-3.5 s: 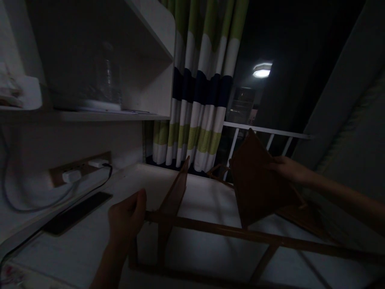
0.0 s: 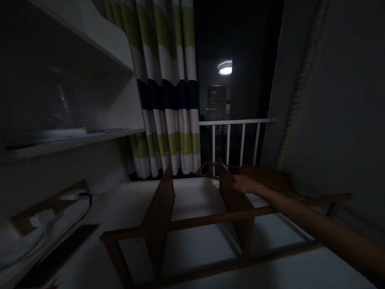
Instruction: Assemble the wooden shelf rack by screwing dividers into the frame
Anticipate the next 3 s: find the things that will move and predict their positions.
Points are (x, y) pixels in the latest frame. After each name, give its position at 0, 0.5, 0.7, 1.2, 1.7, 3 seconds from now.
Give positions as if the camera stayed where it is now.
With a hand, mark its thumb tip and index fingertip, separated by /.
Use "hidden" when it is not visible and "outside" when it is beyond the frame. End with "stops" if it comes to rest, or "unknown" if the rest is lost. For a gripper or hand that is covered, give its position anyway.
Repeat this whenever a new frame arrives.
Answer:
wooden divider panel: (236, 204) (242, 218) (243, 216) (245, 212) stops
small metal screw: hidden hidden hidden hidden (253, 195) (256, 215)
right hand: (227, 186)/(231, 185) (226, 182)/(229, 180) (228, 183)/(230, 183) (240, 165)/(239, 167) (253, 197)/(251, 195) (263, 228)/(258, 221)

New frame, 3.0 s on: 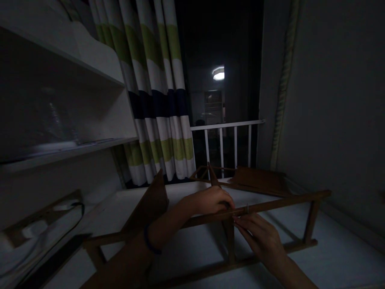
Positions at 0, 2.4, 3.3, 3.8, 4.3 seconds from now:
wooden divider panel: (224, 214) (215, 189) (215, 189) stops
left hand: (228, 210)/(235, 213) (229, 213)/(231, 213) (231, 215)/(234, 216) (223, 209)/(243, 207) (227, 206)/(240, 211)

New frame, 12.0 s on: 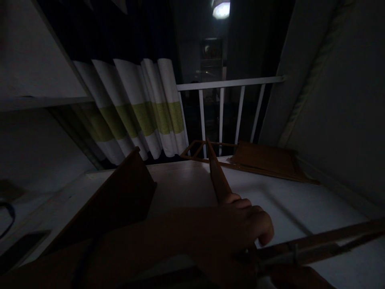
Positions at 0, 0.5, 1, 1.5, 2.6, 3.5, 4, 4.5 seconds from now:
wooden divider panel: (221, 186) (222, 193) (223, 199) (225, 200) (223, 199) (222, 199) (221, 201) (221, 202)
left hand: (264, 281)/(263, 249) (256, 278)/(265, 254) (256, 276)/(265, 255) (258, 277)/(264, 256) (257, 276)/(265, 255) (258, 280)/(263, 256) (262, 282)/(262, 258) (265, 285)/(264, 262)

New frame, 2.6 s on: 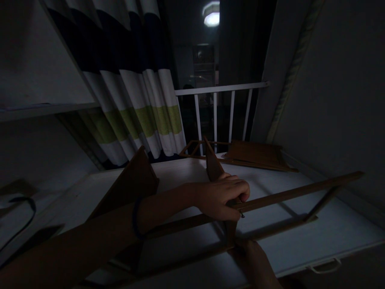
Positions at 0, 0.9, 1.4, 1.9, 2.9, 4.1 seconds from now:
left hand: (239, 219)/(244, 205) (240, 221)/(242, 205) (242, 221)/(242, 206) (244, 221)/(242, 207) (244, 219)/(244, 208) (248, 221)/(245, 207)
right hand: (234, 251)/(227, 245) (243, 251)/(241, 246) unknown

